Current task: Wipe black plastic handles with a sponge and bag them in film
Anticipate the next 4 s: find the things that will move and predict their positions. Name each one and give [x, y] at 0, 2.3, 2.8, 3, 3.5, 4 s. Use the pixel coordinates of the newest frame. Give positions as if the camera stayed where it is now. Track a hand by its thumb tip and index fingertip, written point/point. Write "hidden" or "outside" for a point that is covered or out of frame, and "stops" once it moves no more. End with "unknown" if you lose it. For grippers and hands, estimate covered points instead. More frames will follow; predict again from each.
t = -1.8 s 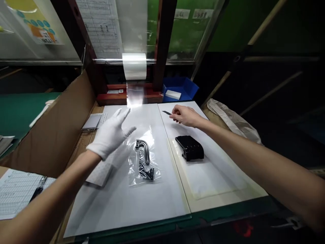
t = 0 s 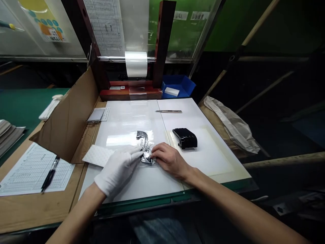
black curved plastic handle: [146, 157] outside outside hidden hidden hidden
black curved plastic handle: [144, 139] outside outside hidden hidden hidden
black curved plastic handle: hidden hidden hidden hidden [181, 137] [145, 186]
clear film piece: [145, 147] outside outside hidden hidden hidden
left hand: [141, 157]/[146, 159] outside outside unknown

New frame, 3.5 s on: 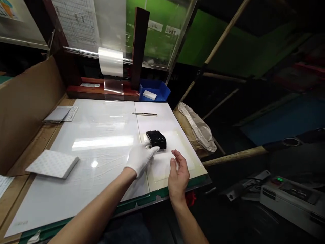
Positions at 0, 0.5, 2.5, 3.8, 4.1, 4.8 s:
black curved plastic handle: [150, 139] [102, 193] outside [69, 231] [65, 230] [63, 235]
white sponge: [53, 164] [53, 164] [88, 220] [111, 178] [95, 192] [110, 188]
left hand: [160, 147]/[154, 145] [79, 194]/[95, 209] [70, 240]/[75, 224] [70, 234]/[78, 217] [36, 225]/[81, 202] unknown
right hand: [174, 158]/[175, 152] [127, 183]/[122, 189] outside/[55, 237] [90, 201]/[85, 191] [72, 225]/[57, 220] [96, 210]/[84, 198]

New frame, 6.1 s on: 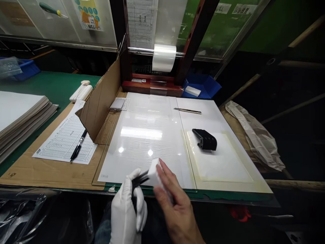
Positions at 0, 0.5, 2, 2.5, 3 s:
black curved plastic handle: [140, 180] [143, 199] [137, 202] [130, 203] [132, 208]
white sponge: [155, 174] [155, 185] [151, 185] [146, 186] [142, 181]
left hand: [132, 172]/[142, 172] [151, 191]/[150, 190] [154, 196]/[154, 194] [142, 186]/[147, 185] [141, 191]/[143, 184]
right hand: [157, 186]/[155, 166] [160, 185]/[149, 174] [153, 214]/[141, 199] [146, 205]/[131, 196] [140, 200]/[128, 187]

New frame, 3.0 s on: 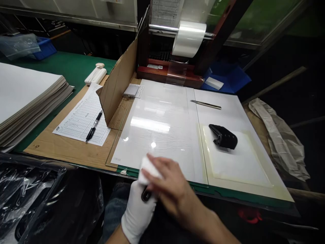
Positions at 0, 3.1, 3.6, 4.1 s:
black curved plastic handle: [146, 195] [166, 155] [135, 148] [161, 141]
white sponge: [149, 170] [134, 115] stops
roll of clear film: [189, 39] [189, 39] [188, 43] [195, 34]
left hand: [156, 180]/[157, 174] [190, 152]/[180, 148] [142, 135]/[143, 144] [172, 126]/[160, 136]

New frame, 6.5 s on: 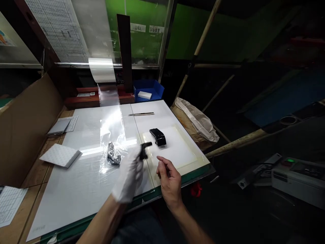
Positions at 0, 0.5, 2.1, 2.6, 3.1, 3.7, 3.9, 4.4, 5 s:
black curved plastic handle: hidden [74, 220] [84, 238] [94, 226] [92, 228] [87, 236] outside [86, 243] outside
white sponge: [60, 155] [60, 155] [109, 201] [117, 187] [116, 190] [112, 197] [94, 214] [101, 213] [104, 209]
right hand: [159, 162]/[155, 158] [93, 201]/[99, 211] [87, 233]/[76, 221] [94, 223]/[86, 215] [96, 217]/[89, 208] [100, 210]/[93, 202] [88, 226]/[78, 216] [99, 216]/[86, 210] [104, 213]/[91, 201]

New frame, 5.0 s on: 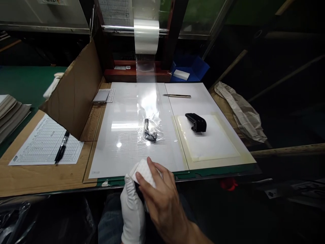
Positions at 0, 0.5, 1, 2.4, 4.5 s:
black curved plastic handle: [140, 196] [143, 198] [143, 191] [137, 193] [123, 202]
white sponge: [143, 174] [142, 185] [145, 180] [154, 167] [118, 178]
left hand: [134, 171]/[142, 167] [133, 180]/[134, 169] [130, 173]/[134, 167] [144, 189]/[143, 190] [134, 185]/[137, 181]
right hand: [153, 177]/[142, 164] [152, 185]/[140, 175] [151, 183]/[141, 170] [157, 177]/[146, 166] [130, 188]/[115, 180]

